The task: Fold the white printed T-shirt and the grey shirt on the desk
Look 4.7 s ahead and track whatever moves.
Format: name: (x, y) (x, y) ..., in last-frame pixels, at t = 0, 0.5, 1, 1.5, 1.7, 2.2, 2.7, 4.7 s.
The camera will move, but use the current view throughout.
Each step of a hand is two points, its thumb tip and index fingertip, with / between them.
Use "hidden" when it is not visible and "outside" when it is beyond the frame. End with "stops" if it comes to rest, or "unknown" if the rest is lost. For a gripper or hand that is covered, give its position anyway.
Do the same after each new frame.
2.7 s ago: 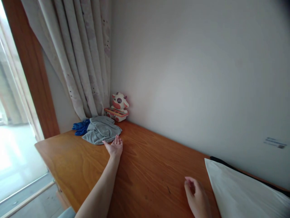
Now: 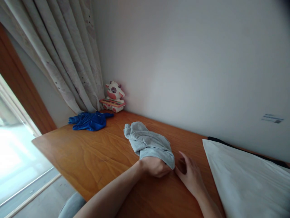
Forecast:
grey shirt: (150, 144) (160, 149) (184, 159) (181, 159) (178, 156) (171, 153) (174, 155) (178, 164)
left hand: (168, 171)/(166, 173) (177, 182)/(176, 177) (167, 167)/(166, 144) (160, 151)/(163, 145) (155, 142)/(158, 137) (159, 144)/(160, 139) (167, 155)/(171, 147) (169, 151)/(168, 148)

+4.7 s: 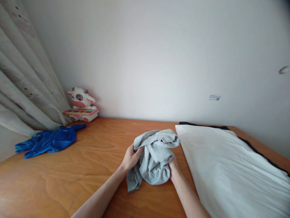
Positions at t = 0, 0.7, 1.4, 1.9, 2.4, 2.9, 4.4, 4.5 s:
grey shirt: (154, 156) (145, 157) (147, 159) (143, 159) (146, 161) (141, 161) (142, 156) (142, 156)
left hand: (144, 146)/(145, 144) (140, 145)/(142, 141) (134, 141)/(135, 139) (136, 148)/(138, 147) (132, 146)/(134, 142) (132, 143)/(131, 136) (143, 153)/(147, 145) (143, 153)/(148, 146)
right hand: (164, 144)/(161, 143) (146, 155)/(149, 146) (162, 147)/(165, 141) (151, 153)/(152, 147) (163, 145)/(163, 146) (150, 154)/(153, 151) (151, 160)/(149, 157) (150, 159)/(150, 156)

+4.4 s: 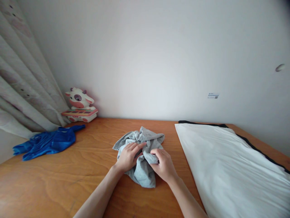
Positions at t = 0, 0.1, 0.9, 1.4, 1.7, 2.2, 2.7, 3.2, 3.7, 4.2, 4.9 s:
grey shirt: (142, 155) (143, 155) (141, 156) (143, 157) (146, 157) (147, 154) (143, 155) (150, 168) (147, 172) (141, 167) (138, 171)
left hand: (143, 152)/(147, 144) (143, 152)/(148, 145) (134, 146)/(139, 142) (138, 145)/(135, 137) (136, 143)/(136, 141) (107, 132)/(105, 130) (143, 154)/(141, 146) (147, 159)/(149, 159) (144, 155)/(146, 146) (128, 140)/(131, 139) (144, 164)/(141, 141)
right hand: (151, 159)/(150, 156) (150, 158)/(150, 155) (143, 173)/(145, 159) (155, 150)/(152, 149) (170, 139)/(166, 143) (191, 142)/(185, 141) (151, 155)/(161, 141) (166, 141)/(165, 139) (153, 152)/(153, 150) (165, 140)/(164, 139) (151, 165)/(151, 158)

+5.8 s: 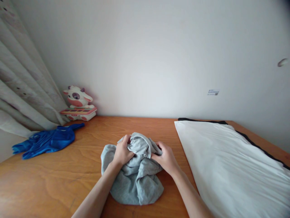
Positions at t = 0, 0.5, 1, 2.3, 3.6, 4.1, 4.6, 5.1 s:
grey shirt: (135, 170) (136, 167) (134, 169) (135, 154) (137, 160) (137, 150) (151, 164) (142, 149)
left hand: (134, 147)/(131, 143) (130, 147)/(125, 145) (135, 166)/(138, 150) (115, 135)/(114, 135) unknown
right hand: (150, 153)/(153, 149) (172, 138)/(172, 137) (159, 143)/(158, 142) (177, 141)/(179, 137) (159, 142)/(162, 145) (174, 125)/(171, 126) (188, 141)/(186, 141) (165, 139)/(166, 136)

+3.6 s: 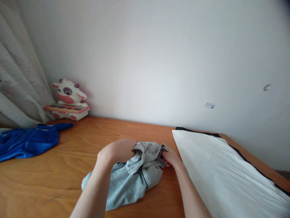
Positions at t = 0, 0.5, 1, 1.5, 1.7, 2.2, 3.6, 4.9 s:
grey shirt: (133, 173) (138, 163) (156, 183) (140, 160) (140, 158) (140, 158) (142, 157) (145, 159)
right hand: (158, 152)/(161, 156) (180, 137)/(175, 137) (197, 157)/(193, 157) (165, 150)/(165, 146) (162, 157)/(165, 151) (163, 148)/(166, 150) (152, 169)/(152, 165) (186, 149)/(177, 146)

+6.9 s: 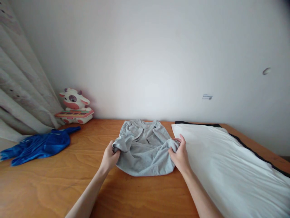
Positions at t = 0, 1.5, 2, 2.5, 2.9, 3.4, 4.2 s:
grey shirt: (145, 149) (148, 144) (144, 144) (143, 144) (144, 138) (143, 151) (143, 154)
left hand: (120, 150)/(117, 146) (131, 161)/(129, 157) (126, 144)/(128, 148) (129, 164)/(127, 155) (120, 143)/(121, 145) unknown
right hand: (171, 147)/(176, 136) (174, 138)/(171, 138) (158, 157)/(161, 151) (164, 150)/(164, 143) (168, 145)/(168, 143) (174, 141)/(169, 143) (150, 161)/(155, 142)

